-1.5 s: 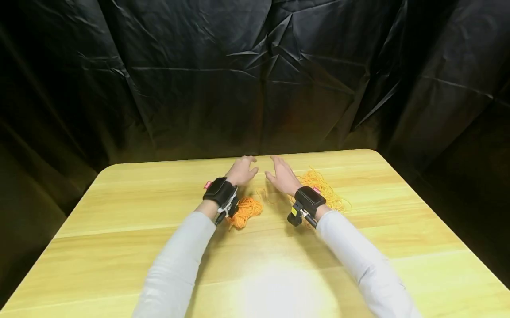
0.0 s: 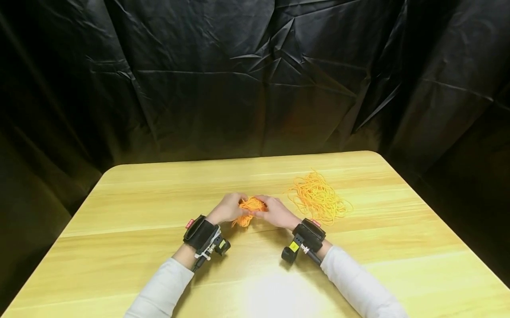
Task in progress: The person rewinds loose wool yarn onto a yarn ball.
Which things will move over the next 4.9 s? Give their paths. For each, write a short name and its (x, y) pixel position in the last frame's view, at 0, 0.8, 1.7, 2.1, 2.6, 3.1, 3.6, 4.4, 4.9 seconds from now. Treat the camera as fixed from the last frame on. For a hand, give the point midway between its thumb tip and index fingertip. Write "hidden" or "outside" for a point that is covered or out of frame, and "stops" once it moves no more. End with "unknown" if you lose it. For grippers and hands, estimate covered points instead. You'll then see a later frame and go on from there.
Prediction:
wound orange yarn bundle: (250, 209) (268, 183) (252, 164) (255, 178) (262, 186) (263, 185) (251, 171) (252, 178) (263, 184)
loose orange yarn: (319, 196) (319, 196) (320, 196) (320, 190) (308, 197) (311, 200) (319, 194) (313, 191) (311, 200)
left hand: (244, 210) (258, 182) (241, 161) (251, 174) (256, 179) (257, 182) (242, 167) (247, 170) (255, 177)
right hand: (246, 206) (263, 179) (251, 193) (251, 192) (255, 178) (258, 167) (251, 190) (253, 182) (261, 161)

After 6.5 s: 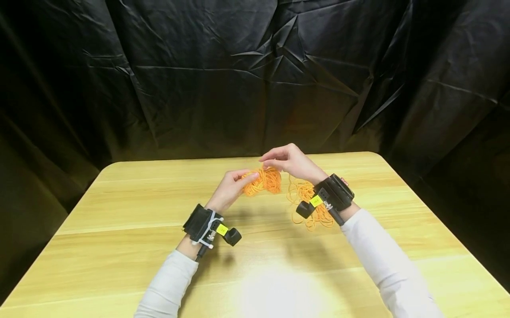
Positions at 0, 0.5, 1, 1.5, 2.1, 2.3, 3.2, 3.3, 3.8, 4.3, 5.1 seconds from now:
wound orange yarn bundle: (262, 181) (263, 180) (257, 174) (255, 178) (266, 191) (266, 186) (253, 179) (252, 181) (264, 189) (260, 175) (261, 183)
loose orange yarn: (311, 199) (319, 188) (320, 193) (318, 188) (310, 199) (313, 193) (315, 190) (313, 193) (311, 202) (317, 191) (311, 197)
left hand: (255, 175) (252, 174) (244, 168) (247, 172) (258, 182) (255, 178) (246, 171) (248, 171) (257, 180) (248, 167) (252, 172)
right hand: (257, 164) (261, 178) (249, 192) (254, 191) (257, 169) (261, 172) (252, 189) (251, 186) (257, 163) (262, 182) (256, 179)

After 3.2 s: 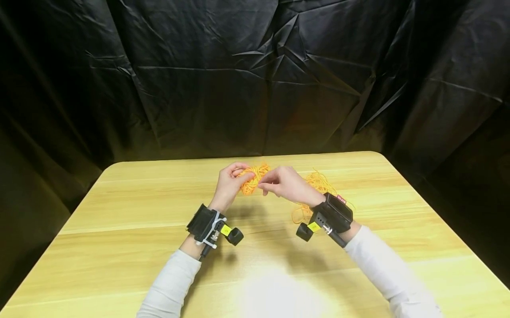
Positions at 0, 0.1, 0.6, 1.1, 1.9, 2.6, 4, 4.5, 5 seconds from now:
wound orange yarn bundle: (254, 178) (254, 181) (265, 189) (261, 174) (262, 183) (266, 184) (266, 187) (264, 178) (257, 175)
loose orange yarn: (316, 190) (314, 193) (313, 202) (319, 191) (312, 197) (319, 190) (310, 202) (320, 191) (318, 193)
left hand: (247, 171) (249, 171) (258, 179) (249, 167) (253, 171) (257, 174) (257, 177) (252, 170) (245, 167)
right hand: (253, 189) (253, 185) (258, 163) (263, 182) (257, 179) (267, 180) (257, 170) (260, 186) (249, 196)

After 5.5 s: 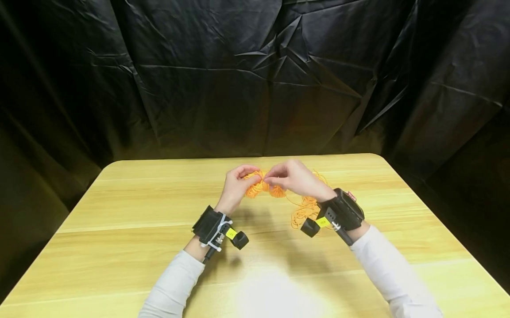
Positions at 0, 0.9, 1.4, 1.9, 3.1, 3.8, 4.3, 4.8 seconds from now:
wound orange yarn bundle: (264, 184) (265, 176) (260, 177) (268, 184) (261, 172) (270, 186) (268, 173) (264, 170)
loose orange yarn: (309, 204) (323, 194) (322, 195) (313, 202) (322, 196) (313, 202) (313, 199) (322, 192)
right hand: (259, 184) (260, 188) (253, 197) (263, 165) (254, 195) (265, 165) (272, 174) (261, 174)

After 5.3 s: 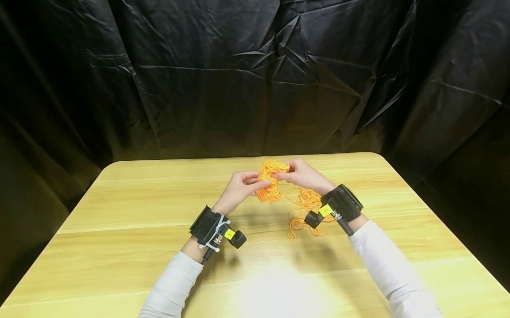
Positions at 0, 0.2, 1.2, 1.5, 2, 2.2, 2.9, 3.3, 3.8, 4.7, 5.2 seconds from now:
wound orange yarn bundle: (270, 180) (270, 186) (268, 190) (267, 186) (269, 194) (274, 196) (269, 175) (262, 173) (263, 176) (271, 182) (264, 173)
loose orange yarn: (311, 201) (311, 201) (316, 196) (315, 198) (313, 199) (312, 198) (322, 193) (321, 194) (315, 198) (308, 200) (320, 193)
left hand: (264, 179) (265, 182) (264, 186) (261, 181) (267, 191) (271, 195) (262, 172) (254, 168) (256, 172) (263, 176) (254, 167)
right hand: (270, 179) (267, 181) (281, 178) (279, 184) (267, 186) (266, 179) (267, 185) (263, 198) (263, 189) (270, 165) (264, 191)

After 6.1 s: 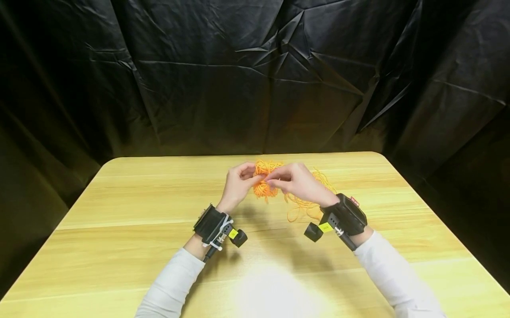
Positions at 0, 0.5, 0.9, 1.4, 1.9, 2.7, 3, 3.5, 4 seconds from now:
wound orange yarn bundle: (267, 178) (270, 190) (271, 184) (263, 175) (245, 164) (260, 176) (261, 182) (268, 186) (263, 177)
left hand: (258, 172) (265, 184) (262, 178) (252, 168) (235, 160) (252, 168) (254, 173) (260, 178) (251, 169)
right hand: (261, 184) (270, 157) (270, 167) (264, 199) (300, 206) (259, 204) (258, 186) (269, 160) (263, 189)

